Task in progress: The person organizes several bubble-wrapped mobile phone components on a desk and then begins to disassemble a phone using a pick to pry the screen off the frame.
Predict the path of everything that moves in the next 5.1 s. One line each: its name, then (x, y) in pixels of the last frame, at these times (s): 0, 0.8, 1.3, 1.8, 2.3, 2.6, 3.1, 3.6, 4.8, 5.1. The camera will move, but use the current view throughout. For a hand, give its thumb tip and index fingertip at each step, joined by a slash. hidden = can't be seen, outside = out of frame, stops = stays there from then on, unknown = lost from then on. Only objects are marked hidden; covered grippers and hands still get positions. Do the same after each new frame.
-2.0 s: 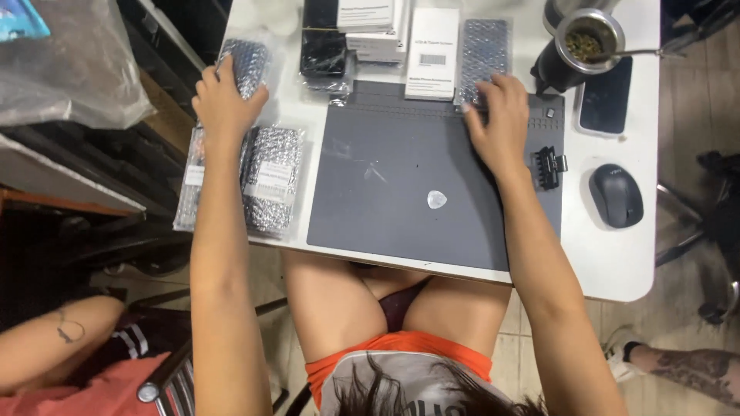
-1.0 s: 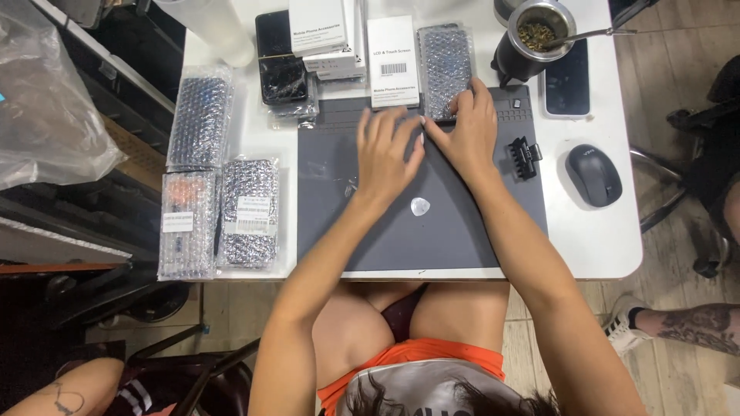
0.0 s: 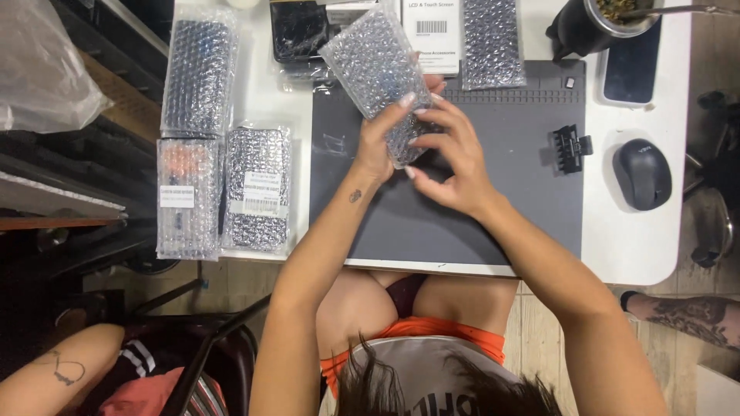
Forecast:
bubble-wrap pouch with barcode label: (379, 81) (430, 106) (433, 109) (457, 97) (449, 95) (362, 78) (388, 110) (451, 130) (446, 127) (446, 127)
cracked phone screen assembly: hidden (433, 106) (436, 110) (455, 99) (450, 97) (520, 54) (627, 141) (505, 147) (398, 101) (398, 101)
left hand: (408, 99)/(417, 60) (424, 107)/(419, 72) (421, 116)/(435, 76) (402, 82)/(376, 48) (376, 75)/(385, 92) (273, 86)/(291, 97) (350, 73)/(346, 68) (403, 84)/(400, 76) (393, 96)/(424, 94) (395, 94)/(424, 92)
right hand: (410, 165)/(415, 144) (491, 105)/(493, 110) (486, 109)/(477, 115) (512, 86)/(503, 84) (501, 92)/(496, 89) (607, 59)/(582, 73) (564, 86)/(565, 100) (526, 92)/(506, 96) (448, 205)/(446, 177) (452, 203)/(452, 190)

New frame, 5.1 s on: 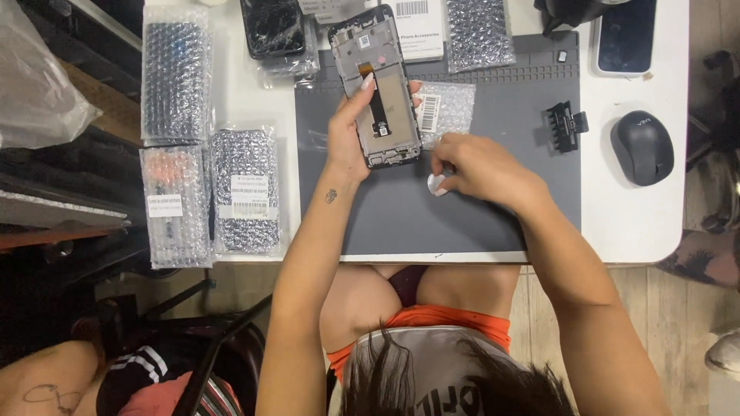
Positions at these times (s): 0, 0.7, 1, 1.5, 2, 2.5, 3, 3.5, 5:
small silver pry pick: (437, 184) (438, 180) (435, 177) (434, 174) (426, 166) (425, 169) (422, 168) (423, 174) (442, 127)
left hand: (372, 80)/(403, 76) (371, 84)/(393, 70) (373, 85)/(390, 70) (379, 89)/(390, 70) (380, 92)/(391, 75) (380, 92)/(387, 75) (373, 87)/(380, 69) (362, 86)/(379, 65) (405, 99)/(401, 72)
right hand: (443, 188)/(442, 175) (443, 193)/(436, 172) (444, 192)/(437, 175) (438, 187)/(432, 167) (435, 172)/(435, 164) (434, 180)/(432, 162) (420, 182)/(425, 160) (421, 188)/(422, 164) (435, 134)/(447, 105)

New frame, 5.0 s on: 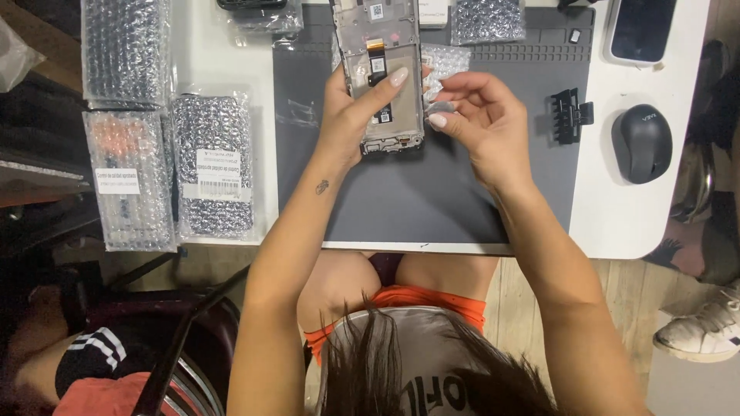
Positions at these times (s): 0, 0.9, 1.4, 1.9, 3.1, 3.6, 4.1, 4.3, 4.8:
cracked phone screen assembly: (379, 67) (396, 84) (415, 111) (432, 120) (449, 111) (477, 87) (474, 87) (472, 99) (464, 95)
small silver pry pick: (439, 110) (432, 118) (455, 136) (474, 139) (483, 126) hidden hidden hidden hidden
left hand: (403, 76)/(399, 41) (415, 96)/(409, 67) (426, 100)/(427, 108) (443, 123)/(441, 118) (450, 126)/(417, 129) (451, 143)/(447, 110) (419, 100)/(427, 87) (424, 98)/(426, 95) (402, 98)/(402, 91)
right hand: (433, 118)/(449, 86) (432, 123)/(442, 144) (467, 123)/(454, 156) (494, 123)/(473, 154) (507, 107)/(485, 128) (553, 63)/(520, 83) (569, 73)/(530, 84) (568, 96)/(524, 94) (547, 85)/(511, 94)

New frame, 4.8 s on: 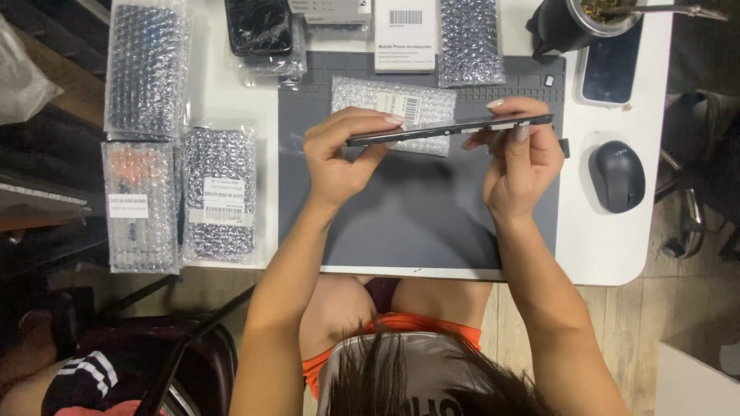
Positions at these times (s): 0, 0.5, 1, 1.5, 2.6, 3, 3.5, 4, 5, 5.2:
bubble-wrap pouch with barcode label: (393, 106) (393, 106) (393, 106) (393, 106) (393, 106) (393, 106) (393, 106) (393, 106) (405, 119) (406, 120)
cracked phone screen assembly: (449, 129) (440, 113) (412, 138) (424, 124) (449, 106) (451, 112) (394, 63) (472, 107) (526, 91) (531, 90)
left hand: (394, 131)/(394, 125) (408, 152)/(397, 135) (339, 137)/(378, 141) (352, 115)/(384, 130) (437, 157)/(391, 88) (429, 155)/(403, 98) (338, 80)/(383, 84) (414, 125)/(428, 115) (430, 153)/(418, 90) (431, 155)/(420, 87)
right hand: (521, 121)/(491, 128) (505, 105)/(482, 128) (474, 112)/(463, 134) (493, 103)/(477, 126) (571, 93)/(543, 128) (571, 92)/(542, 126) (461, 124)/(479, 135) (465, 125)/(472, 74) (591, 81)/(531, 51) (595, 81)/(536, 51)

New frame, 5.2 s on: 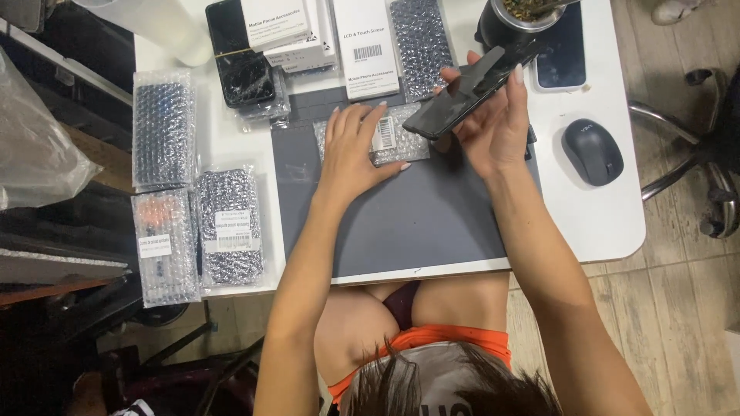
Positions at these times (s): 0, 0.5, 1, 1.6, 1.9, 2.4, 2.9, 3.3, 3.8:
bubble-wrap pouch with barcode label: (375, 135) (390, 141) (396, 153) (395, 150) (366, 140) (275, 166) (149, 137) (157, 126) (164, 136)
cracked phone screen assembly: (471, 89) (513, 87) (506, 104) (408, 147) (384, 134) (300, 146) hidden hidden hidden
left hand: (407, 163)/(384, 107) (406, 178)/(382, 114) (410, 193)/(397, 126) (411, 189)/(391, 122) (403, 175)/(363, 109) (336, 173)/(265, 135) (173, 100)/(97, 92) (194, 110)/(115, 100) (385, 64)/(368, 20)
right hand: (514, 70)/(470, 57) (541, 99)/(530, 27) (512, 135)/(534, 40) (438, 167)/(461, 73) (430, 117)/(417, 108) (407, 122)/(420, 156) (406, 124)/(415, 152) (406, 125)/(421, 152) (425, 114)/(435, 147)

